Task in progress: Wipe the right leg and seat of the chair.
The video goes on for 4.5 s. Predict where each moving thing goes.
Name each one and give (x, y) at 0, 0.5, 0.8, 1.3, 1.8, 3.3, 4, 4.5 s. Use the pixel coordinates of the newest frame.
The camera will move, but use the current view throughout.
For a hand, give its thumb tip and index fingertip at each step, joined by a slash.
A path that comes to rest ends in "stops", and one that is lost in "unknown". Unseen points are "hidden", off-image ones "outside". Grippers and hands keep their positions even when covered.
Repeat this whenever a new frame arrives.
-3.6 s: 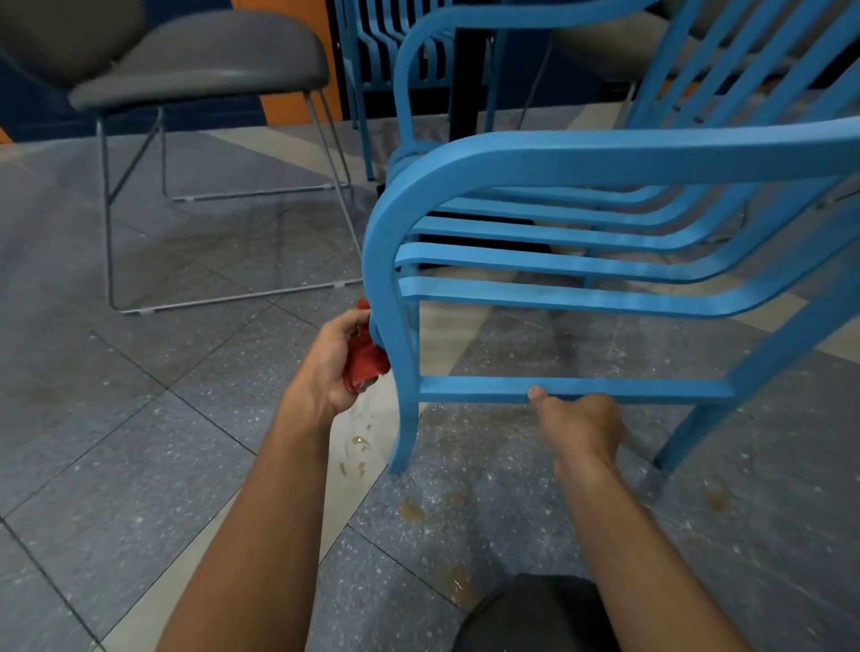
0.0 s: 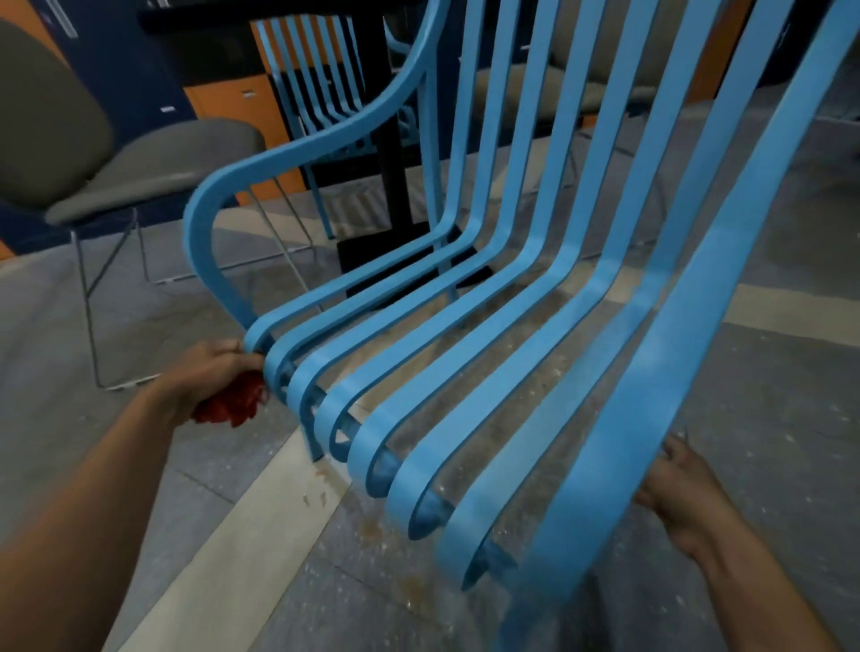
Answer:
blue slatted armchair: (490, 302) (508, 341) (509, 350) (544, 348) (565, 344) (534, 361) (531, 383) (513, 381)
red cloth: (231, 399) (250, 472) (272, 507) (295, 566) outside (702, 597) (651, 640) (637, 621)
left hand: (269, 361)/(266, 365) (285, 430)/(282, 428) (303, 455)/(294, 452) (339, 523)/(318, 500) (803, 619)/(756, 545) (716, 625)/(710, 609) outside/(652, 649) (625, 613)/(622, 576)

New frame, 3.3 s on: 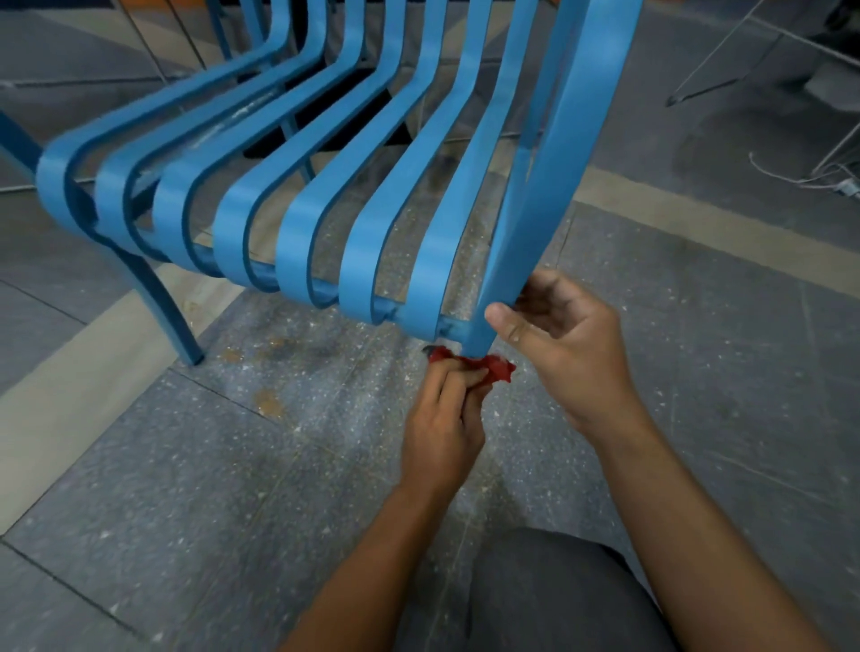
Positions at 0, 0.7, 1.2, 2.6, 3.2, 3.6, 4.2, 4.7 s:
blue slatted armchair: (356, 141) (357, 171) (336, 164) (359, 122) (327, 105) (336, 99) (311, 93) (318, 98)
red cloth: (473, 366) (457, 429) (441, 408) (95, 280) (161, 393) (194, 414) (22, 350) outside
left hand: (478, 385)/(476, 374) (446, 441)/(457, 435) (433, 402)/(439, 376) (88, 253)/(123, 224) (161, 360)/(173, 275) (195, 367)/(196, 312) (5, 311)/outside (2, 333)/outside
right hand: (490, 310)/(503, 276) (484, 299)/(504, 279) (486, 300)/(505, 282) (418, 297)/(445, 307) (527, 297)/(537, 301) (523, 242)/(532, 252) (51, 257)/(126, 188) (101, 257)/(160, 199)

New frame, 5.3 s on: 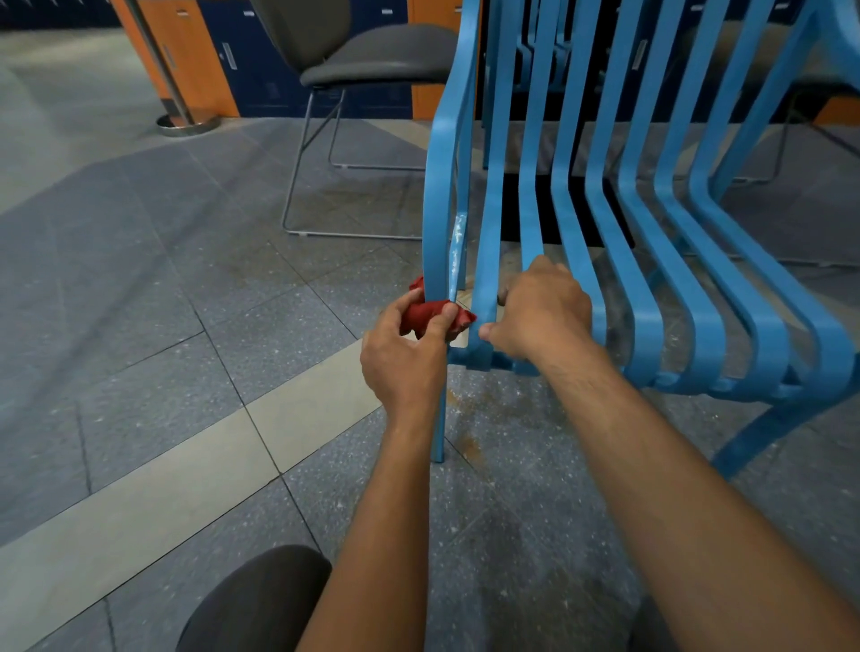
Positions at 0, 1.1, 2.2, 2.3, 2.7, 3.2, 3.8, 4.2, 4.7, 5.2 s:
blue slatted armchair: (629, 235) (587, 247) (588, 266) (589, 265) (598, 261) (585, 280) (577, 301) (595, 290) (613, 260) (630, 218)
red cloth: (435, 316) (434, 381) (442, 403) (441, 415) (437, 397) (437, 428) (436, 459) (414, 442) (420, 429) (430, 369)
left hand: (450, 301)/(415, 286) (447, 389)/(434, 370) (446, 406)/(440, 389) (441, 420)/(436, 402) (446, 398)/(423, 370) (441, 430)/(431, 412) (450, 462)/(436, 442) (423, 455)/(419, 443) (416, 428)/(415, 430) (423, 358)/(459, 363)
right hand: (480, 322)/(515, 285) (463, 314)/(511, 299) (465, 318)/(509, 320) (467, 318)/(508, 323) (465, 320)/(507, 325) (467, 318)/(512, 320) (466, 316)/(509, 316) (468, 318)/(510, 323) (472, 323)/(516, 325) (464, 334)/(576, 289)

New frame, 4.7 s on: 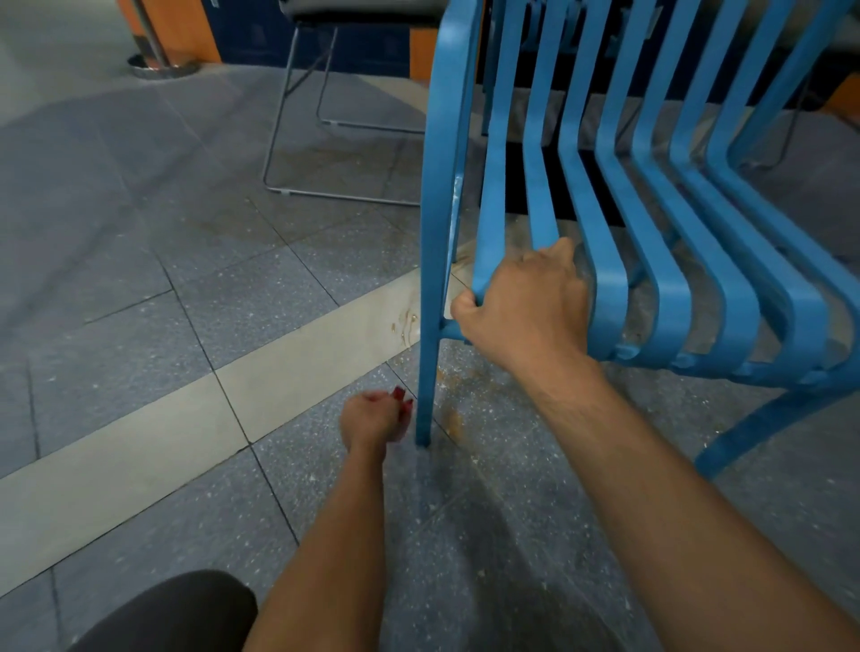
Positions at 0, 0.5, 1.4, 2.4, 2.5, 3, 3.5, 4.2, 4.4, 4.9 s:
blue slatted armchair: (645, 195) (673, 140) (675, 167) (673, 165) (659, 157) (622, 164) (619, 169) (685, 128) (685, 128) (632, 148)
red cloth: (402, 402) (414, 333) (423, 452) (467, 235) (473, 244) (524, 271) (570, 281) (428, 272) (435, 280) (454, 305)
left hand: (398, 400)/(395, 403) (407, 321)/(447, 328) (428, 434)/(483, 413) (471, 209)/(489, 221) (472, 215)/(496, 224) (528, 260)/(548, 259) (571, 262)/(606, 267) (429, 298)/(428, 264) (416, 310)/(423, 277) (445, 344)/(444, 295)
right hand: (464, 282)/(513, 288) (455, 295)/(583, 251) (528, 389)/(572, 308) (597, 402)/(614, 355) (609, 397)/(625, 349) (742, 380)/(755, 370) (813, 312)/(817, 336) (797, 213)/outside (643, 82)/outside (730, 67)/(764, 85)

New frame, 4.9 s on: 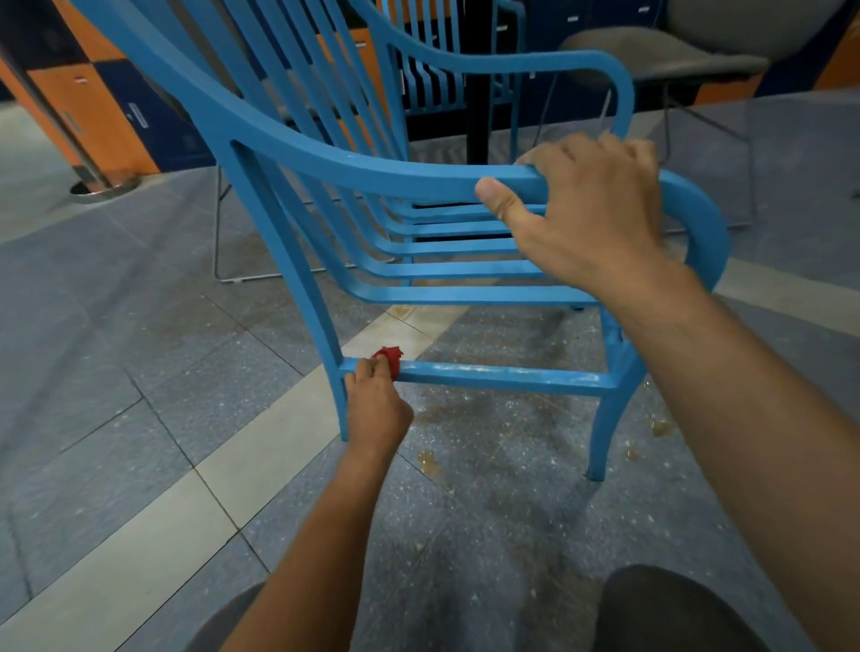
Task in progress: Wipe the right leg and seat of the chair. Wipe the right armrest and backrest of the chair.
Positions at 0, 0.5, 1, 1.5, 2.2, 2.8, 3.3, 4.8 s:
blue slatted armchair: (450, 235) (441, 232) (452, 229) (464, 232) (477, 239) (459, 242) (456, 245) (452, 238)
red cloth: (388, 359) (356, 340) (452, 357) (423, 357) (585, 376) (586, 378) (536, 416) (325, 427)
left hand: (387, 395)/(378, 353) (375, 367)/(363, 348) (465, 393)/(457, 361) (433, 390)/(422, 361) (579, 407)/(578, 362) (567, 398)/(597, 364) (535, 437)/(554, 415) (321, 429)/(327, 424)
right hand: (491, 175)/(538, 167) (499, 172)/(538, 159) (502, 172)/(538, 165) (541, 164)/(565, 145) (623, 175)/(637, 171) (623, 177)/(639, 171) (623, 178)/(645, 173) (416, 90)/(433, 143)

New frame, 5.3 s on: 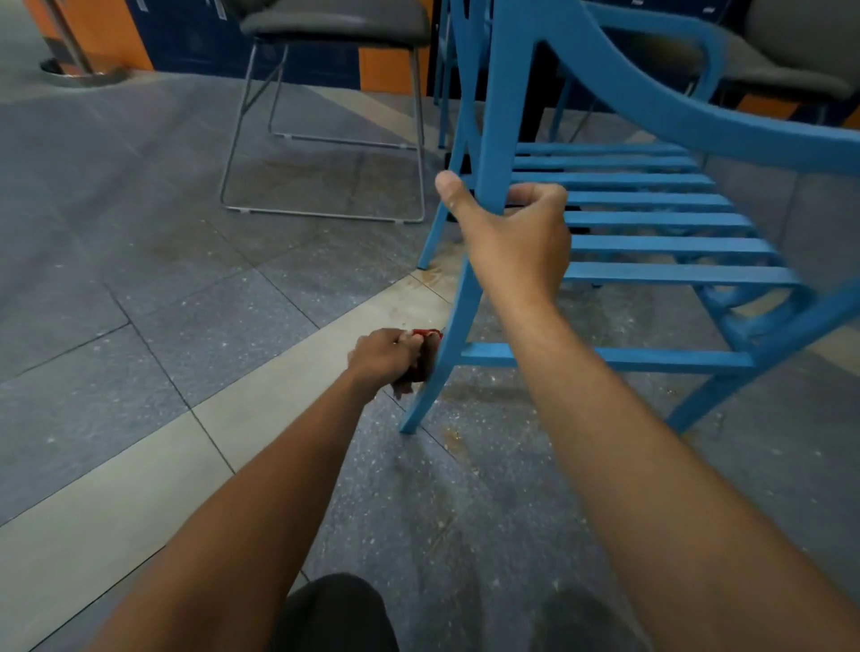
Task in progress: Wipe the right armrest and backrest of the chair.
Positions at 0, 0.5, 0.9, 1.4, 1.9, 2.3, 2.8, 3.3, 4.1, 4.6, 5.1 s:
blue slatted armchair: (611, 208) (598, 219) (602, 226) (596, 220) (598, 195) (598, 195) (598, 195) (598, 195) (591, 198) (601, 187) (596, 202)
red cloth: (421, 355) (452, 395) (435, 429) (407, 407) (393, 450) (416, 454) (424, 361) (443, 233) (449, 339) (462, 320) (444, 350)
left hand: (415, 334)/(415, 355) (428, 357)/(446, 371) (416, 398)/(431, 416) (392, 409)/(416, 395) (393, 429)/(393, 424) (428, 428)/(434, 399) (454, 348)/(420, 318) (473, 229)/(432, 207) (474, 354)/(446, 311) (498, 332)/(455, 292) (475, 367)/(444, 334)
right hand: (443, 167)/(503, 196) (454, 206)/(462, 222) (457, 224)/(469, 236) (454, 212)/(458, 244) (530, 259)/(510, 292) (409, 416)/(418, 382) (450, 325)/(455, 306) (474, 249)/(498, 230) (473, 281)/(499, 250) (475, 225)/(558, 166) (472, 260)/(485, 250)

